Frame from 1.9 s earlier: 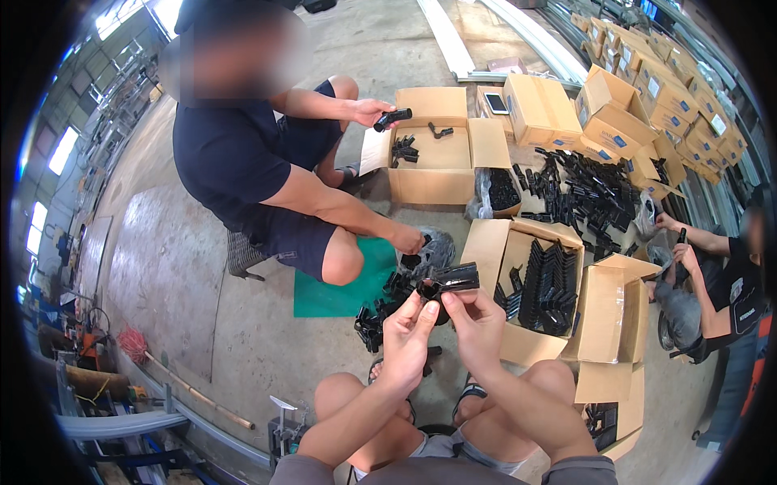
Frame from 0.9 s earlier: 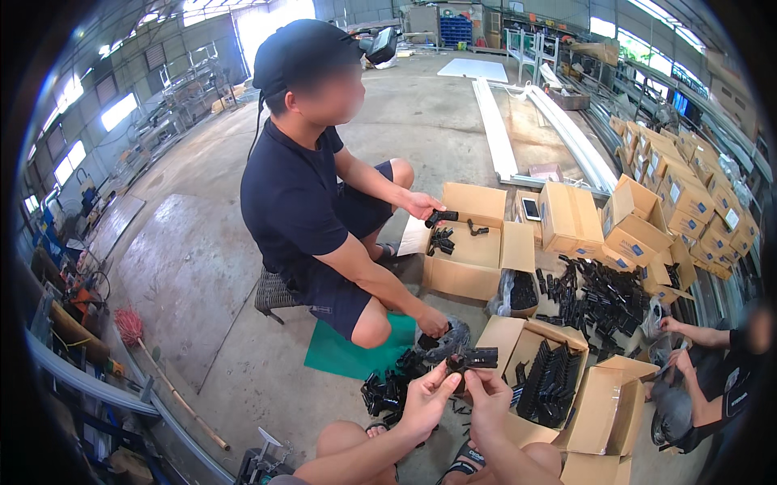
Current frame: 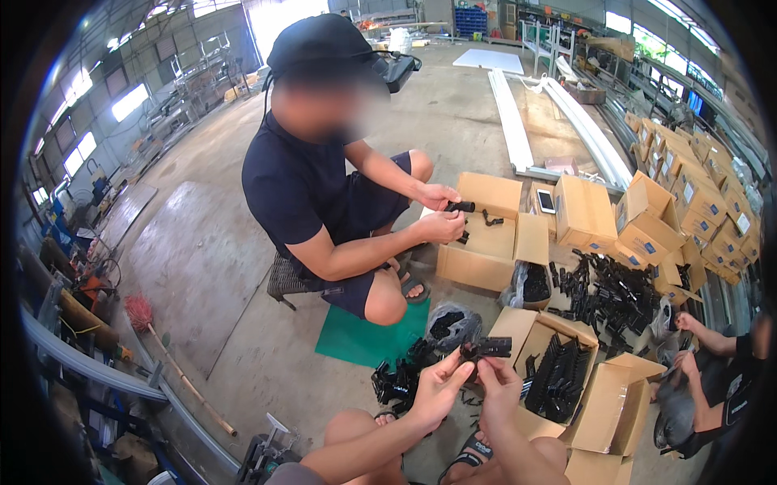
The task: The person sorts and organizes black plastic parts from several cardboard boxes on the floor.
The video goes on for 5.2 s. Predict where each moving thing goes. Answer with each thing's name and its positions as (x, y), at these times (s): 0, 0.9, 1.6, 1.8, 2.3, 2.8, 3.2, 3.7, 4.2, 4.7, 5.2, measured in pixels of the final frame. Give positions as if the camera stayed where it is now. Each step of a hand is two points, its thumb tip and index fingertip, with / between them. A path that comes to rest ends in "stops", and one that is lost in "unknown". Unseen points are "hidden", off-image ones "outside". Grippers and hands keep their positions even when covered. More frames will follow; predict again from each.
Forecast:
black angled pipe joint connector: (484, 349) (467, 346) (471, 365) (474, 362) (469, 355) (462, 345) (457, 347) (450, 349) (436, 338) (420, 344) (425, 336)
left hand: (470, 365)/(473, 345) (463, 363)/(467, 344) (456, 364)/(462, 363) (457, 359)/(465, 356) (459, 354)/(457, 334) (479, 358)/(484, 352) (476, 366)/(475, 358) (471, 373)/(470, 363) (453, 363)/(452, 346) (432, 356)/(441, 346) (440, 351)/(446, 340)
right hand: (481, 360)/(482, 358) (489, 359)/(498, 339) (480, 373)/(494, 355) (486, 370)/(500, 356) (482, 369)/(487, 356) (481, 366)/(488, 352) (475, 376)/(484, 353) (466, 381)/(474, 364) (510, 349)/(508, 346) (464, 405)/(467, 402) (474, 393)/(477, 391)

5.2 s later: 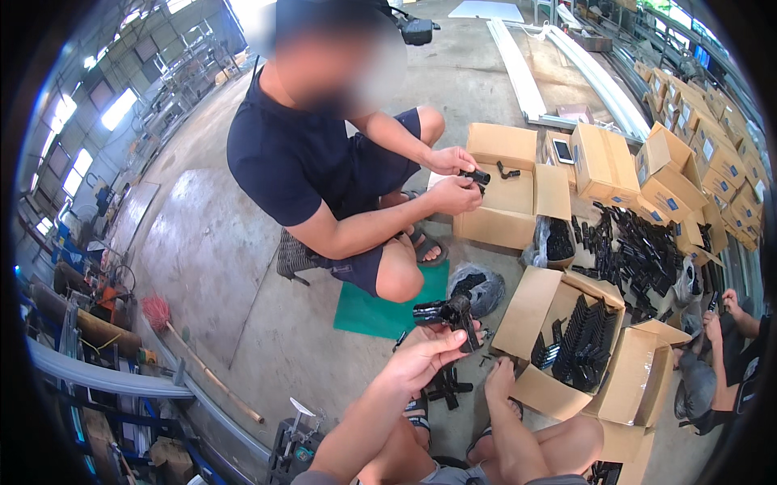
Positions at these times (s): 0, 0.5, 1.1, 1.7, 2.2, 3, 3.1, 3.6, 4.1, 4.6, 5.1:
black angled pipe joint connector: (447, 315) (463, 328) (481, 334) (493, 333) (495, 336) (504, 339) (506, 339) (511, 351) (495, 360) (481, 370) (465, 376)
left hand: (464, 333)/(470, 317) (477, 353)/(481, 335) (494, 364)/(490, 349) (495, 364)/(484, 350) (493, 366)/(482, 349) (492, 356)/(490, 331) (492, 357)/(491, 332) (498, 368)/(497, 340) (491, 377)/(486, 349) (475, 383)/(468, 353) (456, 389)/(452, 361)
right hand: (498, 362)/(501, 359) (500, 353)/(501, 344) (505, 354)/(504, 347) (508, 355)/(507, 347) (505, 356)/(505, 348) (535, 341)/(499, 346) (538, 340)/(499, 346) (546, 352)/(507, 353) (529, 358)/(490, 360) (514, 370)/(477, 369) (495, 378)/(467, 372)

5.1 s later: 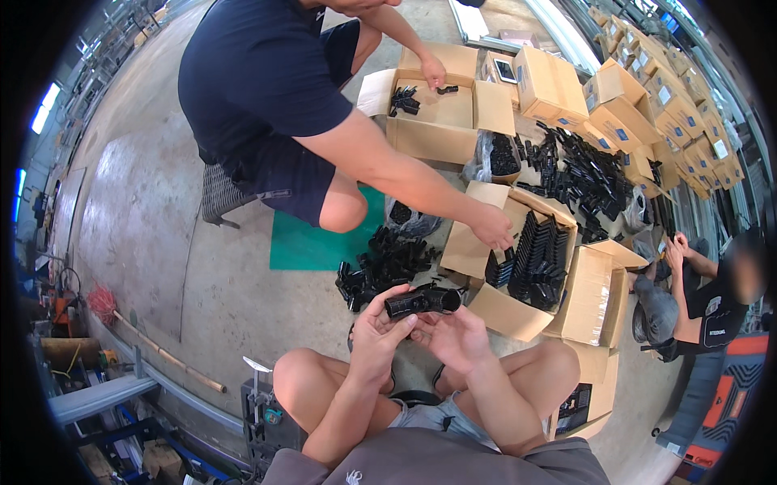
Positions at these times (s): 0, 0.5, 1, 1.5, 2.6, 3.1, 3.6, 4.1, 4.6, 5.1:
black angled pipe joint connector: (424, 302) (431, 301) (438, 293) (444, 291) (433, 296) (423, 299) (384, 317) (379, 313) (400, 311) (423, 272)
left hand: (416, 318)/(406, 286) (416, 309)/(406, 278) (424, 296)/(422, 274) (426, 295)/(425, 273) (415, 290)/(420, 273) (407, 296)/(412, 279) (364, 304)/(376, 293) (361, 303)/(371, 294) (379, 299)/(388, 291) (397, 276)/(407, 265)
right hand: (458, 301)/(425, 296) (429, 326)/(433, 283) (433, 309)/(443, 284) (437, 309)/(448, 284) (431, 312)/(445, 286) (418, 318)/(437, 286) (457, 276)/(445, 283) (432, 253)/(434, 253) (436, 251)/(437, 248) (458, 244)/(454, 233)

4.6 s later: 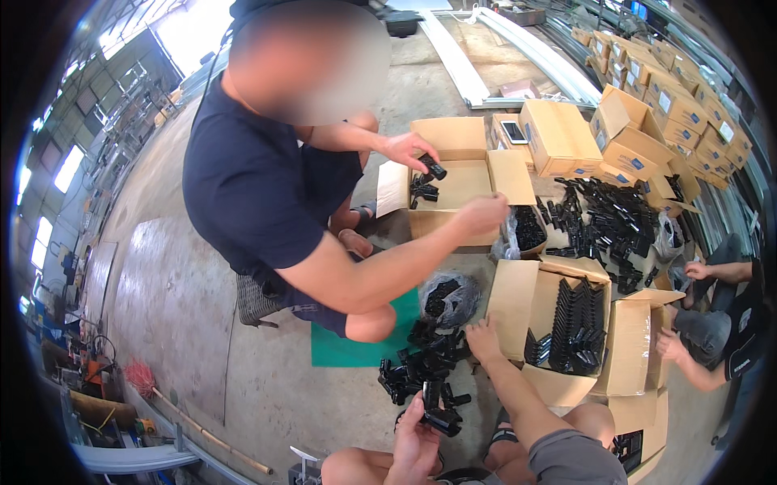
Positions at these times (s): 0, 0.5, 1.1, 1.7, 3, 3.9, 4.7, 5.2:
black angled pipe joint connector: (437, 410) (454, 380) (485, 385) (489, 367) (487, 356) (473, 359) (491, 367) (503, 377)
left hand: (416, 401)/(425, 392) (428, 389)/(438, 375) (472, 373)/(465, 349) (477, 372)/(466, 348) (486, 370)/(470, 349) (470, 375)/(462, 353) (484, 379)/(477, 355) (497, 389)/(487, 368)
right hand: (472, 334)/(472, 331) (484, 354)/(480, 341) (503, 385)/(497, 372) (502, 374)/(498, 364) (502, 371)/(499, 366) (491, 377)/(488, 361) (502, 378)/(494, 371) (513, 385)/(509, 381)

